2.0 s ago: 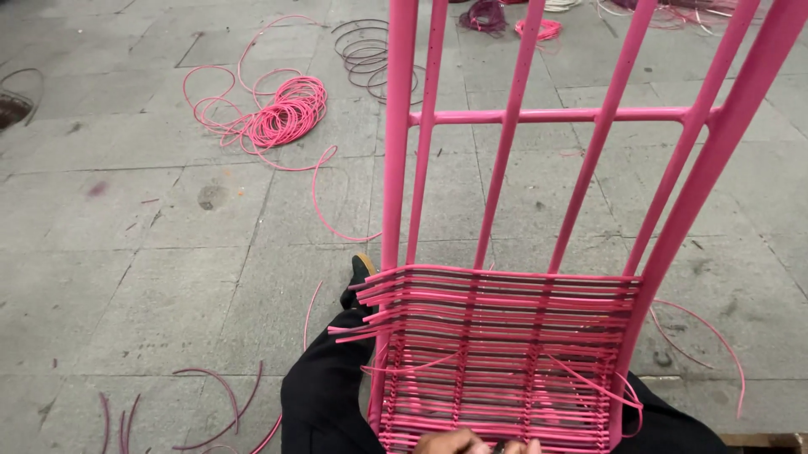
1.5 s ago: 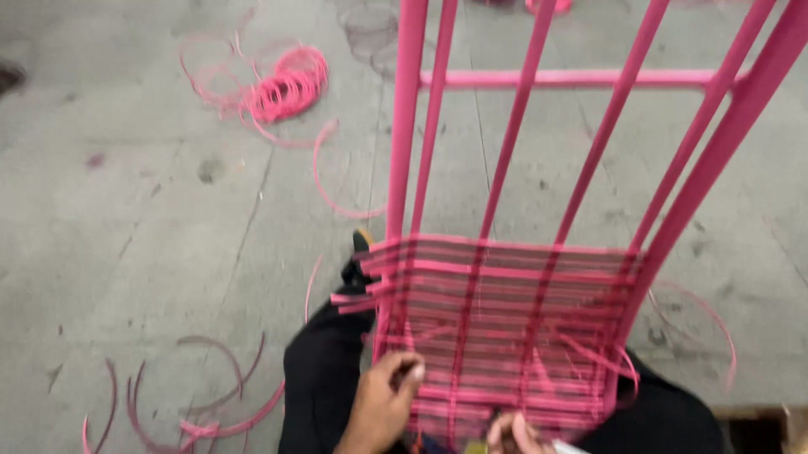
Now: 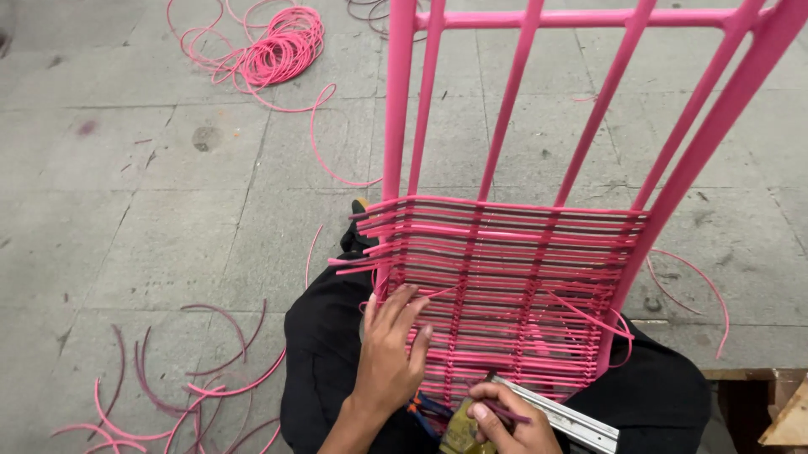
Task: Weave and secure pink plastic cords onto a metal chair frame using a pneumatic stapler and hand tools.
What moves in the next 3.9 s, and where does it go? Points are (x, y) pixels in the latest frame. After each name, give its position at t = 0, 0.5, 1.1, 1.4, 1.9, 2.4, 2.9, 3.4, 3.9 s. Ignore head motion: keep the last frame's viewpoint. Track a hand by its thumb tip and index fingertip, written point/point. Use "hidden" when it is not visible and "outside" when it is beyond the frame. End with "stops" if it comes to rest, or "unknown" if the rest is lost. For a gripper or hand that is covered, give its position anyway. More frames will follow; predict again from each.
short purple cord piece: (502, 410) (505, 410) (509, 406) (506, 409) (507, 413) (509, 421) (507, 425) (508, 435) (498, 435)
left hand: (428, 328)/(425, 302) (431, 326)/(421, 324) (377, 306)/(358, 282) (386, 309)/(375, 308) (384, 318)/(389, 317) (392, 313)/(409, 308) (418, 328)/(421, 346) (420, 337)/(421, 357) (445, 411)/(418, 397)
right hand: (478, 409)/(471, 397) (477, 410)/(469, 396) (479, 402)/(466, 393) (478, 403)/(465, 394) (480, 406)/(466, 400) (484, 414)/(470, 408) (480, 422)/(467, 415) (484, 431)/(471, 422) (477, 432)/(466, 423)

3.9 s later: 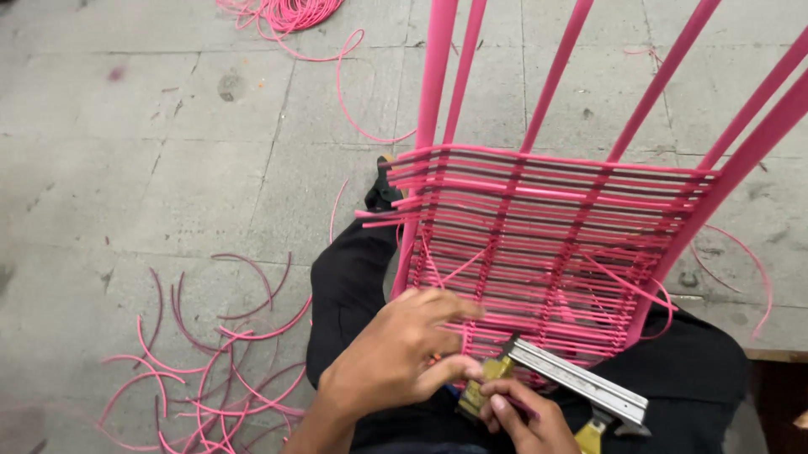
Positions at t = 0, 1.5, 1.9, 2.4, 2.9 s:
pink metal chair frame with woven cords: (558, 185) (564, 190) (541, 194) (518, 207) (518, 207)
short purple cord piece: (518, 406) (529, 393) (523, 384) (472, 366) (463, 360)
left hand: (474, 380)/(446, 365) (546, 177)/(521, 151) (514, 234)/(516, 177) (361, 345)/(365, 335) (309, 372)/(311, 364)
right hand: (497, 402)/(485, 393) (503, 388)/(489, 380) (497, 386)/(486, 375) (453, 355)/(433, 365) (441, 352)/(424, 357)

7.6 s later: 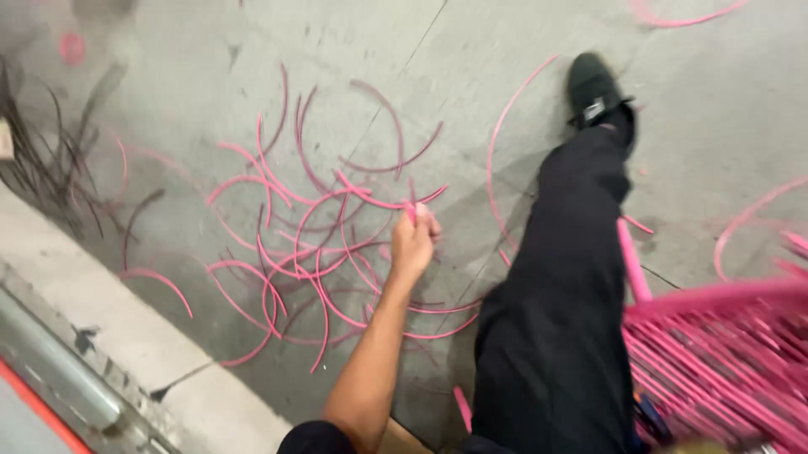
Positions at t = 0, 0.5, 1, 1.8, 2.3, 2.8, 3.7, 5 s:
bunch of pink and purple cord lengths: (398, 206) outside outside (585, 410) (610, 438) outside outside outside
left hand: (420, 205)/(430, 221) outside outside (720, 447)/(720, 417) (740, 452)/(752, 424) outside outside outside

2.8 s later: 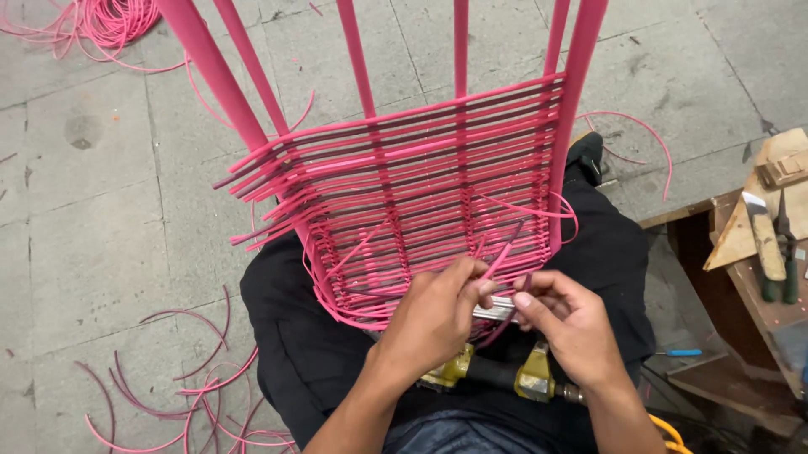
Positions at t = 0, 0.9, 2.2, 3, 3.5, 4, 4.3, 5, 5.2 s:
short purple cord piece: (523, 290) hidden hidden hidden hidden (555, 297) (553, 304) (767, 271) hidden
bunch of pink and purple cord lengths: (398, 320) (400, 314) (406, 306) (405, 306) (409, 304) (424, 310) (437, 290) (434, 299) (434, 299)
left hand: (486, 279)/(488, 273) (455, 308)/(454, 305) (458, 307)/(455, 303) (466, 305)/(464, 301) (495, 300)/(497, 290) (540, 266)/(534, 258) (553, 261)/(552, 245) (443, 275)/(444, 265) (398, 278)/(400, 268)
right hand: (520, 298)/(517, 286) (469, 311)/(468, 301) (469, 305)/(462, 302) (473, 304)/(466, 300) (505, 297)/(496, 289) (597, 287)/(588, 284) (601, 290)/(591, 286) outside outside

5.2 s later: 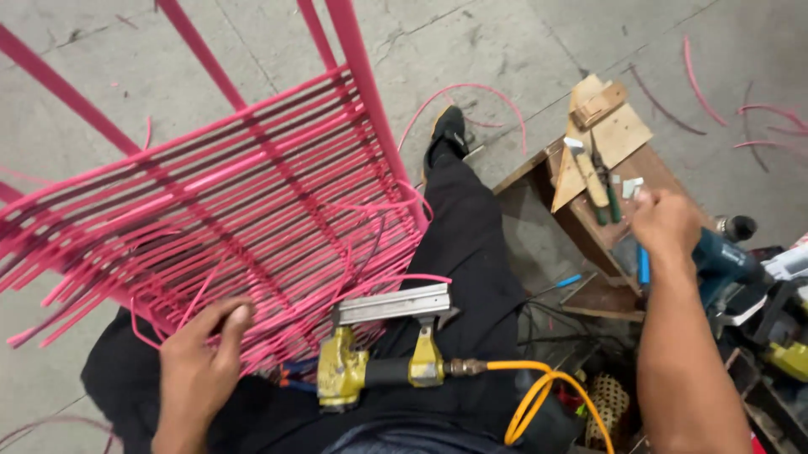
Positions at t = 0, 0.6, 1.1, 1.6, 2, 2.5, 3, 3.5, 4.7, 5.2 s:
blue-handled awl: (644, 262) hidden hidden hidden hidden hidden hidden (651, 228) (335, 293) (327, 326)
left hand: (246, 309)/(250, 297) (255, 316)/(258, 305) (95, 353)/(100, 347) (115, 343)/(105, 338) (108, 342)/(99, 336) (119, 342)/(111, 337) (114, 337)/(107, 334) (111, 337)/(101, 333) (123, 345)/(111, 336) (65, 325)/(26, 315)
right hand: (648, 188)/(649, 194) (613, 191)/(609, 189) (535, 199)/(535, 195) (441, 207)/(457, 205) (433, 203)/(448, 201) (431, 199)/(438, 193) (605, 204)/(612, 196) (639, 243)/(660, 244) (330, 313)/(319, 294) (336, 347)/(326, 327)

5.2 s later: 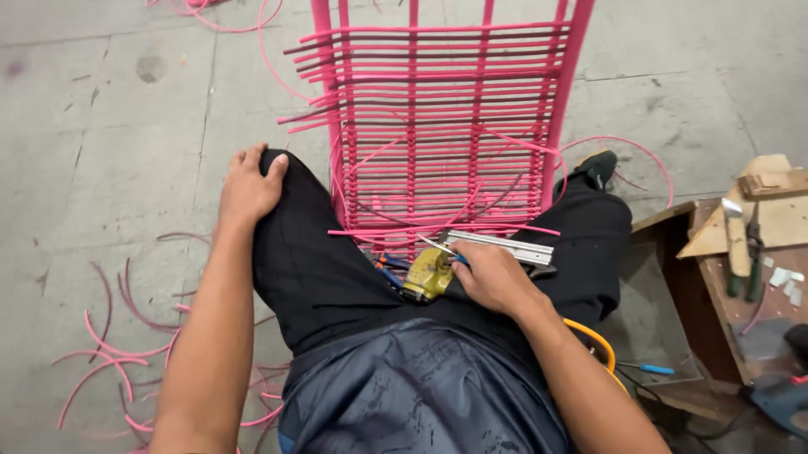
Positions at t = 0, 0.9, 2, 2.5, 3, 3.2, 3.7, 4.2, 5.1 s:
blue-handled awl: (449, 252) (449, 276) hidden (494, 192) (389, 134) (387, 66) (377, 49) (367, 106) (574, 91)
left hand: (281, 161)/(259, 144) (279, 170)/(260, 158) (278, 164)/(266, 153) (298, 86)/(280, 59) (307, 56)/(301, 59) (301, 56)/(297, 60) (296, 56)/(290, 57) (283, 46)/(277, 38) (531, 62)/(538, 45)
right hand: (453, 270)/(450, 252) (444, 295)/(449, 274) (498, 268)/(494, 246) (490, 198)/(494, 185) (391, 145)/(389, 128) (378, 80)/(389, 64) (372, 58)/(383, 55) (370, 109)/(366, 115) (567, 90)/(571, 88)

